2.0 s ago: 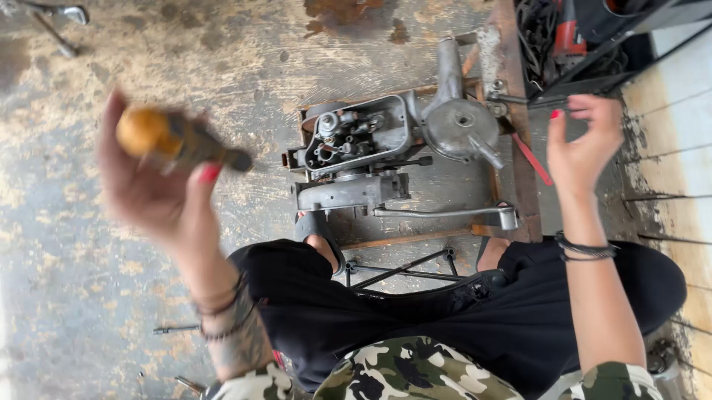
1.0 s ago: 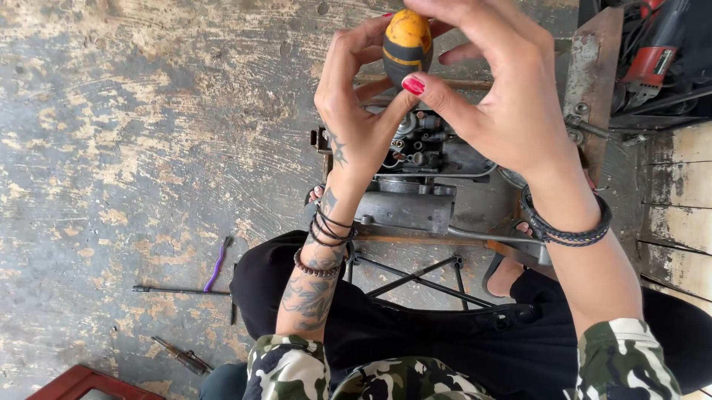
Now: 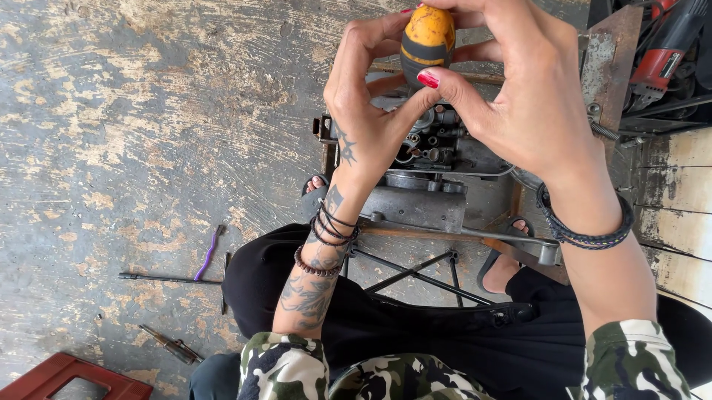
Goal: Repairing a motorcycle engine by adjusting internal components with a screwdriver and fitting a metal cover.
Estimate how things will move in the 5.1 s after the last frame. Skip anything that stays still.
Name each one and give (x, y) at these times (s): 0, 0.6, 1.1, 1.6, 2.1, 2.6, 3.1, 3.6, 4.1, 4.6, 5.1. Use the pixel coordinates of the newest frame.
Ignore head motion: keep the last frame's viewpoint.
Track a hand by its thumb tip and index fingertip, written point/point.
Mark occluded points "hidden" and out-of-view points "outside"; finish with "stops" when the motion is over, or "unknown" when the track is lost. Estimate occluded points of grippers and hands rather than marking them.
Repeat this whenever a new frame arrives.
yellow and grey screwdriver: (427, 47) (416, 39) (417, 38) (426, 40) (388, 54) (388, 51) (404, 32) (417, 47) (407, 93) (442, 90) (424, 72)
left hand: (449, 78)/(408, 21) (437, 70)/(395, 17) (437, 68)/(394, 14) (438, 88)/(373, 39) (410, 119)/(375, 113) (407, 108)/(391, 97) (422, 98)/(391, 110) (424, 110)/(405, 107) (403, 115)/(376, 123) (435, 121)/(407, 121) (433, 114)/(406, 109)
right hand: (425, 65)/(438, 5) (417, 61)/outside (418, 60)/(429, 3) (377, 82)/(369, 51) (346, 98)/(387, 100) (341, 63)/(378, 75) (355, 55)/(372, 50) (359, 67)/(402, 91) (366, 117)/(412, 107) (444, 103)/(431, 131) (408, 56)/(417, 92)

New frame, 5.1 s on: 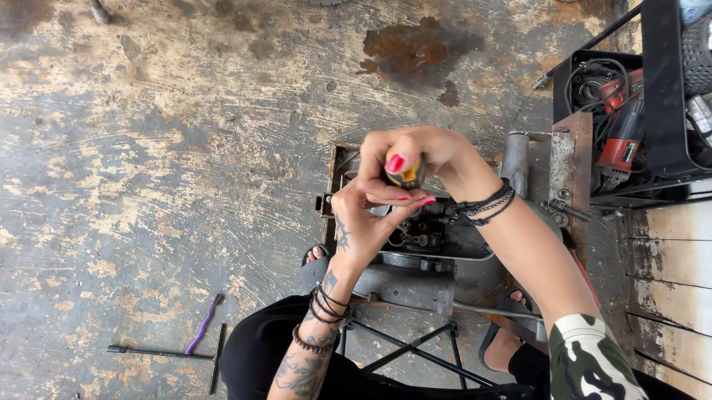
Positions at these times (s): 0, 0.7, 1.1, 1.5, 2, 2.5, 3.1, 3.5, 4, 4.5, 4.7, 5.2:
yellow and grey screwdriver: (407, 177) (393, 182) (400, 189) (413, 195) (415, 189) (402, 179) (405, 187) (403, 192) (402, 192) (408, 188) (384, 186) (407, 197)
left hand: (418, 206)/(395, 201) (419, 215)/(393, 193) (422, 221)/(397, 202) (420, 218)/(401, 211) (414, 203)/(401, 210) (419, 201)/(392, 199) (419, 208)/(391, 205) (416, 210)/(391, 206) (416, 212)/(392, 204) (409, 211)/(384, 218) (405, 210)/(387, 219) (402, 211)/(380, 226)
right hand: (392, 173)/(402, 195) (386, 189)/(405, 207) (388, 205)/(405, 222) (397, 194)/(402, 216) (402, 166)/(392, 193) (383, 176)/(395, 199) (385, 183)/(394, 205) (387, 187)/(396, 210) (385, 188)/(395, 210) (388, 193)/(388, 216) (368, 199)/(383, 217) (392, 195)/(385, 219)

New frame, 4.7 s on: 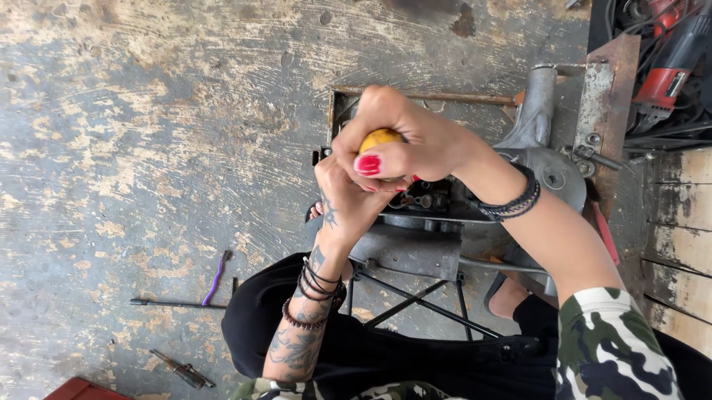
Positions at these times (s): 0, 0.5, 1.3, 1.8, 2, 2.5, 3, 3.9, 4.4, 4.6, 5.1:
yellow and grey screwdriver: (380, 142) (408, 157) (381, 140) (398, 145) (401, 153) (400, 137) (397, 153) (412, 133) (402, 145) (484, 148) (531, 99)
left hand: (408, 167)/(388, 178) (405, 170)/(379, 188) (410, 165)/(378, 171) (421, 176)/(396, 163) (413, 176)/(392, 169) (408, 171)/(381, 187) (409, 170)/(385, 177) (424, 168)/(418, 172) (406, 153)/(403, 133) (412, 142)/(334, 50) (162, 124)/(184, 67)
right hand: (354, 167)/(377, 185) (383, 163)/(379, 187) (340, 171)/(361, 185) (356, 168)/(393, 195) (362, 168)/(395, 199) (355, 131)/(369, 179) (386, 125)/(375, 166) (370, 143)/(399, 178) (371, 131)/(375, 167) (528, 117)/(451, 134) (603, 2)/(550, 58)

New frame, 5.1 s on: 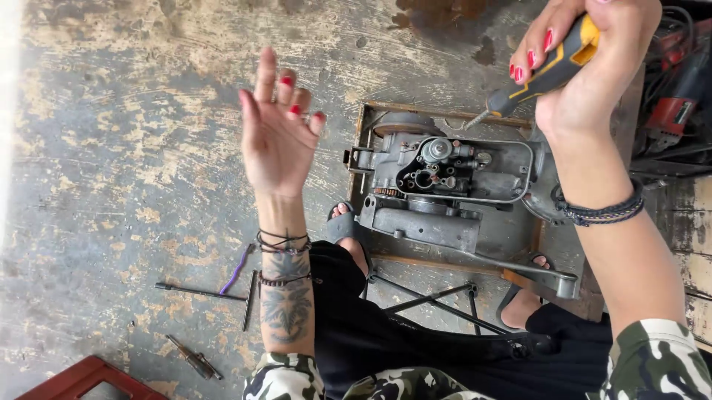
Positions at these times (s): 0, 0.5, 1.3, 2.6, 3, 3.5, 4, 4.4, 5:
yellow and grey screwdriver: (540, 78) (520, 108) (448, 104) (434, 108) (420, 113) (403, 116) (424, 114) stops
left hand: (246, 92)/(269, 51) (410, 122)/(420, 90) (436, 126)/(439, 109) (425, 133)/(427, 126) (445, 142)/(424, 135) (439, 129)/(426, 125) (448, 133)/(434, 100) (447, 135)/(433, 121) (449, 137)/(431, 83)
right hand: (591, 3)/(554, 48) (510, 85)/(508, 109) (429, 91)/(435, 114) (408, 92)/(417, 117) (395, 82)/(406, 118) (373, 93)/(394, 126) (398, 92)/(410, 124) (403, 95)/(412, 122) (408, 111)/(414, 145)

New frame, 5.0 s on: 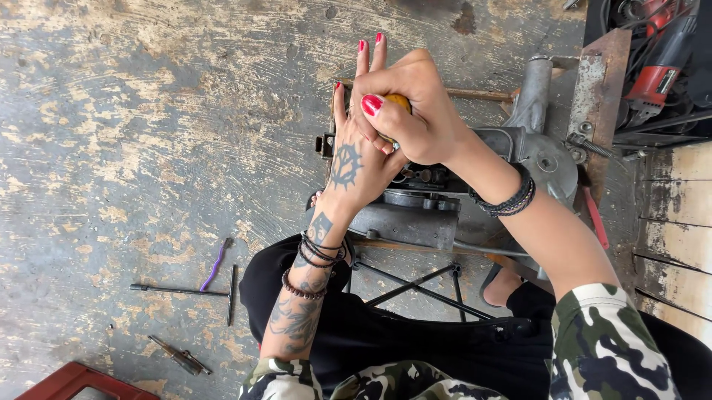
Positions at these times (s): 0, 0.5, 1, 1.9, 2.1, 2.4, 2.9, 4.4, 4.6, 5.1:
yellow and grey screwdriver: (396, 107) (394, 101) (397, 96) (473, 71) (459, 70) (423, 87) (422, 88) (407, 94) (408, 92) (421, 56)
left hand: (423, 125)/(400, 63) (412, 137)/(404, 90) (414, 132)/(404, 87) (427, 119)/(411, 48) (423, 133)/(408, 67) (427, 129)/(412, 117) (420, 126)/(413, 118) (418, 132)/(390, 132) (421, 134)/(396, 130) (413, 118)/(397, 123)
right hand: (367, 106)/(379, 143) (358, 92)/(370, 134) (359, 79)/(367, 123) outside/(450, 59) (443, 12)/(439, 63) (400, 53)/(404, 90) (394, 62)/(400, 92) (375, 101)/(386, 131) (384, 101)/(385, 127) (376, 50)/(381, 70)

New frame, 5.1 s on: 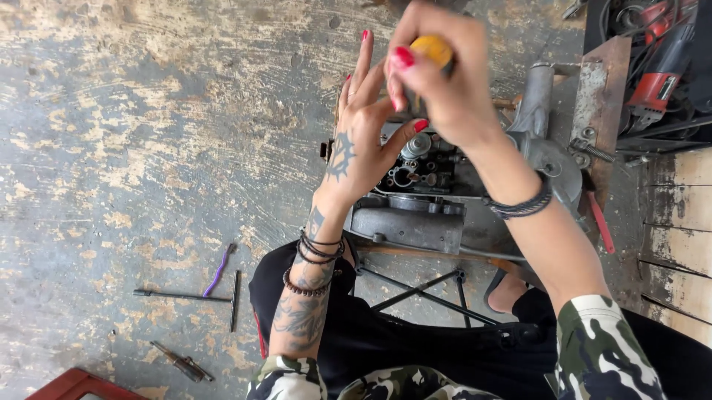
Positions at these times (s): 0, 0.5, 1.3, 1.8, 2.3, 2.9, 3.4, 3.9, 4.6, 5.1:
yellow and grey screwdriver: (429, 60) (426, 82) (418, 78) (416, 81) (410, 88) (396, 100) (394, 96) (393, 94) (411, 99) (402, 101)
left hand: (420, 121)/(404, 126) (439, 133)/(404, 64) (431, 129)/(414, 77) (429, 129)/(404, 68) (420, 137)/(400, 145) (417, 145)/(404, 109) (411, 141)/(402, 127) (411, 141)/(394, 146) (427, 137)/(416, 105) (423, 135)/(407, 145)
right hand: (388, 53)/(391, 73) (387, 91)/(404, 75) (380, 81)/(397, 71) (376, 93)/(386, 84) (382, 115)/(394, 125) (381, 126)/(398, 140) (373, 118)/(382, 138) (356, 109)/(373, 133) (389, 111)/(398, 130) (374, 98)/(385, 126)

